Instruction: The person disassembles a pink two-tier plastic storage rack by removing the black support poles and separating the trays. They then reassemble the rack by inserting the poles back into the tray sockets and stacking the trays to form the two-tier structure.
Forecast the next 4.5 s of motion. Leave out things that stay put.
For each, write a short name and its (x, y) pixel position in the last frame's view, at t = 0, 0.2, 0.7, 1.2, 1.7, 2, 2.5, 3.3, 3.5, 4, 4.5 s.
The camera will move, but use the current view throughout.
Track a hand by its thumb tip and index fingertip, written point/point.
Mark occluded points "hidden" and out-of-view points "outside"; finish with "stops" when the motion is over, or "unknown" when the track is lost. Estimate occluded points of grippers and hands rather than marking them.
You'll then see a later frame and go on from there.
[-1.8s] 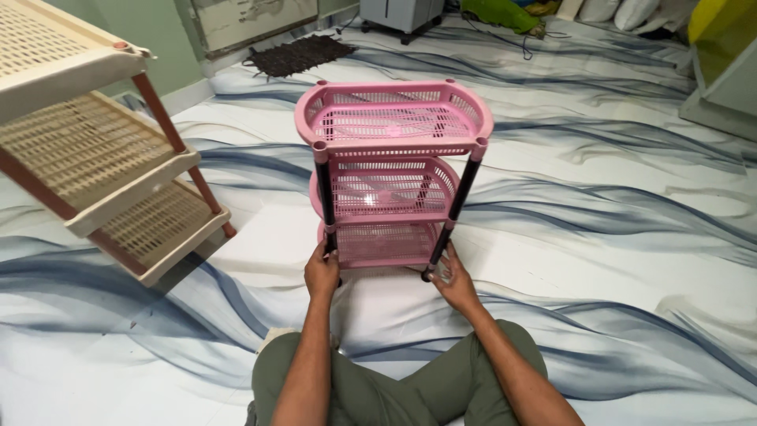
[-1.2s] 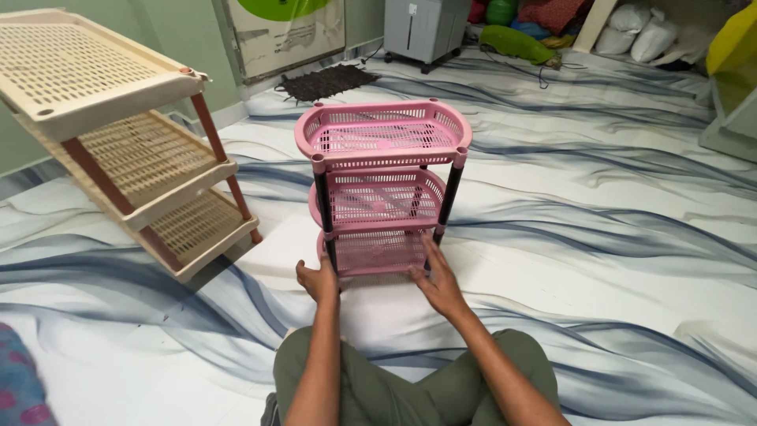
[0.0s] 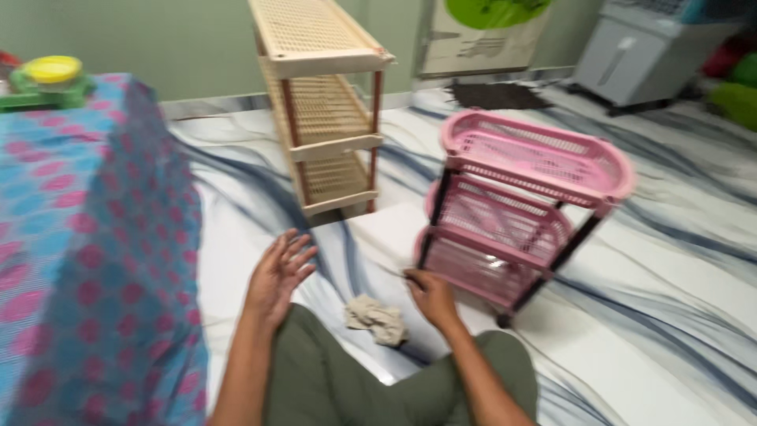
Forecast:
pink plastic tiered rack: (511, 213) (511, 213) (511, 213) (511, 213) (511, 213) (511, 213) (511, 213) (536, 228) (535, 234) (521, 225) (503, 206)
off-white cleaning cloth: (376, 319) (376, 319) (376, 319) (380, 329) (453, 318) (484, 308) (528, 189) (654, 229) (635, 232) (610, 243) (557, 223)
left hand: (278, 241)/(295, 234) (285, 226)/(296, 223) (336, 231)/(339, 231) (339, 237)/(341, 237) (410, 286)/(403, 272) (453, 264)/(447, 241) (496, 236)/(479, 187) (497, 212)/(495, 169) (496, 212)/(499, 170) (479, 181)/(466, 137) (534, 207)/(518, 181)
right hand: (408, 280)/(406, 271) (405, 290)/(404, 284) (407, 292)/(407, 286) (379, 350)/(371, 325) (454, 305)/(453, 294) (493, 293)/(491, 277) (545, 204)/(534, 178) (677, 230)/(668, 211) (667, 246)/(661, 217) (629, 248)/(626, 216) (564, 235)/(561, 208)

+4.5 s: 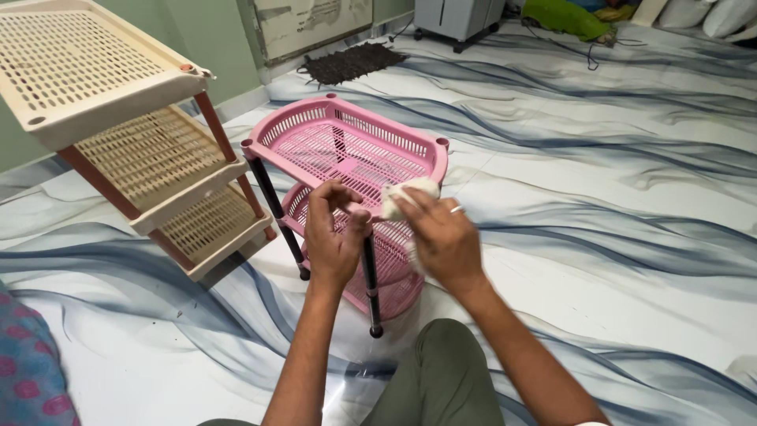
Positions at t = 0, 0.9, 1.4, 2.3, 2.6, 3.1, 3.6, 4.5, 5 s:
pink plastic tiered rack: (351, 201) (395, 192) (387, 194) (387, 203) (385, 205) (350, 192) (365, 198) (376, 196) (379, 208)
off-white cleaning cloth: (408, 199) (394, 204) (413, 220) (494, 188) (471, 230) (399, 207) (457, 198) (417, 216) (460, 180)
left hand: (365, 211)/(343, 181) (369, 184)/(366, 177) (340, 168)/(343, 162) (340, 199)/(332, 189) (319, 187)/(322, 178) (369, 230)/(374, 190) (370, 229)/(361, 203) (359, 221)/(354, 201) (330, 205)/(323, 208)
right hand: (413, 218)/(398, 194) (401, 222)/(385, 191) (424, 217)/(405, 180) (516, 169)/(520, 140) (475, 198)/(473, 180) (417, 221)/(403, 206) (453, 189)/(440, 164) (422, 204)/(396, 179) (473, 164)/(480, 122)

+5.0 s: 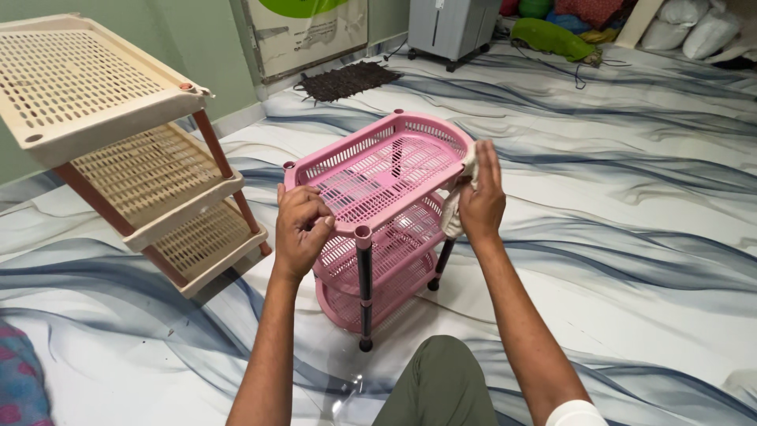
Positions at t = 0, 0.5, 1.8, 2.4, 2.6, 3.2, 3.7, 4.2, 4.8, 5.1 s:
pink plastic tiered rack: (381, 222) (381, 224) (353, 157) (330, 147) (330, 147) (330, 147) (330, 147) (330, 147) (339, 158) (340, 163)
beige plastic shelf rack: (132, 156) (132, 156) (132, 156) (137, 163) (136, 161) (148, 199) (185, 197) (190, 190) (183, 176) (175, 181)
off-white cleaning cloth: (461, 195) (487, 219) (356, 242) (328, 249) (331, 257) (349, 273) (369, 308) (341, 286) (298, 251) (294, 269)
left hand: (334, 220)/(327, 223) (338, 219)/(327, 220) (312, 236)/(305, 225) (206, 246)/(210, 255) (213, 254)/(209, 264) (245, 303)/(248, 303) (256, 306)/(259, 309) (259, 310)/(257, 311) (251, 296)/(256, 299) (243, 298)/(248, 300)
right hand: (474, 180)/(480, 140) (507, 195)/(508, 193) (379, 239)/(396, 231) (345, 261)/(350, 254) (342, 269)/(348, 260) (347, 275)/(352, 269) (361, 294)/(368, 291) (344, 281)/(350, 269) (309, 243)/(320, 228) (306, 254)/(313, 237)

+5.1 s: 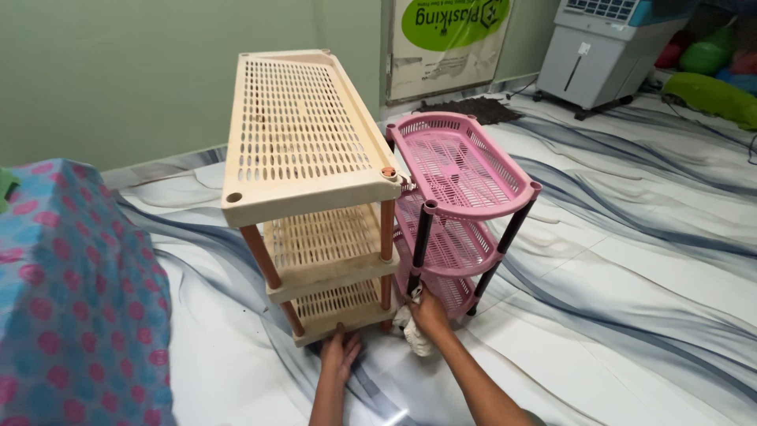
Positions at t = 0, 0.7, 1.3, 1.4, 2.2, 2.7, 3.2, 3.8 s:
beige plastic shelf rack: (317, 207) (321, 218) (326, 221) (327, 223) (310, 215) (241, 215) (234, 224) (229, 211)
off-white cleaning cloth: (414, 327) (401, 367) (410, 402) (411, 398) (394, 397) stops
left hand: (339, 320)/(340, 322) (399, 361)/(401, 346) (304, 325)/(290, 324) (299, 327)/(278, 325) (285, 323)/(280, 321) (214, 318)/(193, 303) (221, 307)/(212, 304) (148, 284)/(116, 273)
right hand: (406, 297)/(414, 281) (404, 350)/(405, 335) (412, 400)/(419, 375) (414, 397)/(423, 371) (369, 297)/(376, 292) (276, 341)/(279, 326) (338, 310)/(342, 293) (448, 279)/(460, 272)

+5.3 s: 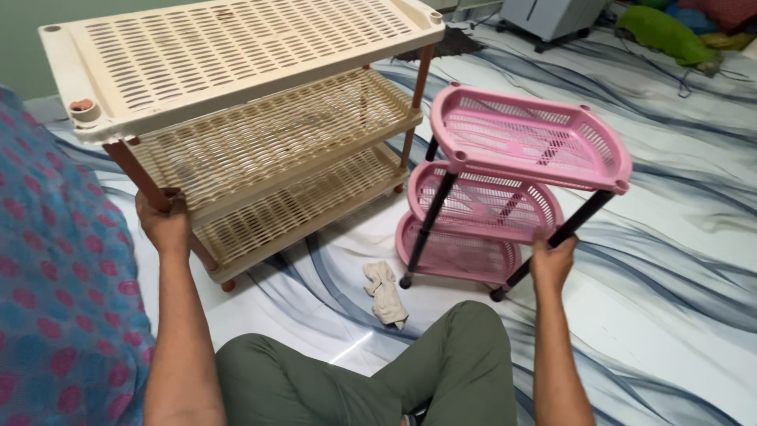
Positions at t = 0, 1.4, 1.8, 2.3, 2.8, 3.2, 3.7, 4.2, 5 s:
pink plastic tiered rack: (503, 189) (508, 178) (504, 180) (523, 179) (503, 176) (490, 186) (486, 172) (465, 154) (432, 181)
beige plastic shelf rack: (266, 136) (251, 119) (222, 127) (219, 134) (238, 133) stops
off-white cleaning cloth: (384, 295) (384, 295) (384, 295) (384, 295) (384, 295) (384, 295) (384, 295) (413, 315) (414, 333)
left hand: (180, 196)/(172, 192) (135, 195)/(127, 182) (90, 213)/(80, 209) (82, 217)/(40, 206) (314, 239)/(275, 212) (378, 244)/(353, 208) (411, 214)/(405, 199) (416, 331)/(419, 317) (396, 287)/(378, 265)
right hand: (539, 233)/(562, 231) (498, 235)/(520, 247) (510, 241)/(528, 244) (500, 242)/(526, 237) (442, 247)/(450, 247) (514, 265)/(529, 265) (489, 254)/(490, 246) (434, 234)/(439, 228) (476, 227)/(501, 207)

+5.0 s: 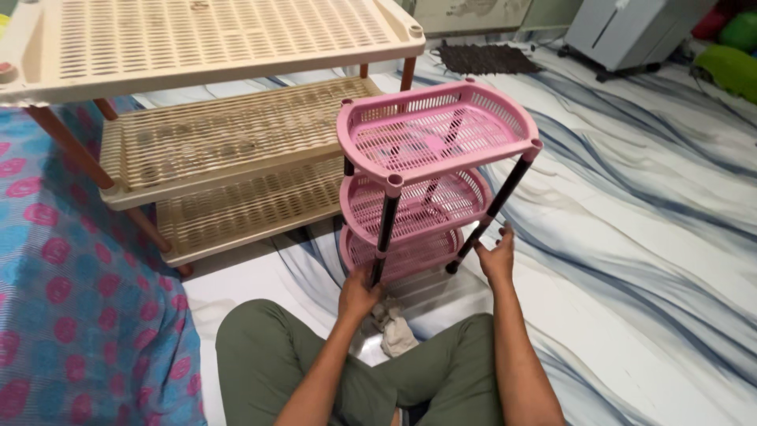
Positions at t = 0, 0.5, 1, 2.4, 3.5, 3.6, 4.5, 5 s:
pink plastic tiered rack: (423, 183) (373, 200) (305, 219) (299, 214) stops
off-white cleaning cloth: (394, 330) (394, 330) (394, 330) (373, 327) (421, 291) (426, 294) (410, 307) (394, 309)
left hand: (382, 283)/(369, 260) (325, 286)/(318, 279) (275, 321)/(260, 316) (342, 310)/(336, 306) (389, 279)/(392, 275) (397, 275)/(396, 270) (322, 256)/(333, 249) (209, 288)/(229, 291)
right hand: (474, 239)/(503, 222) (424, 258)/(429, 252) (381, 285)/(381, 274) (383, 321)/(377, 309) (424, 281)/(423, 278) (430, 286)/(431, 282) (413, 280)/(418, 282) (407, 274)/(421, 262)

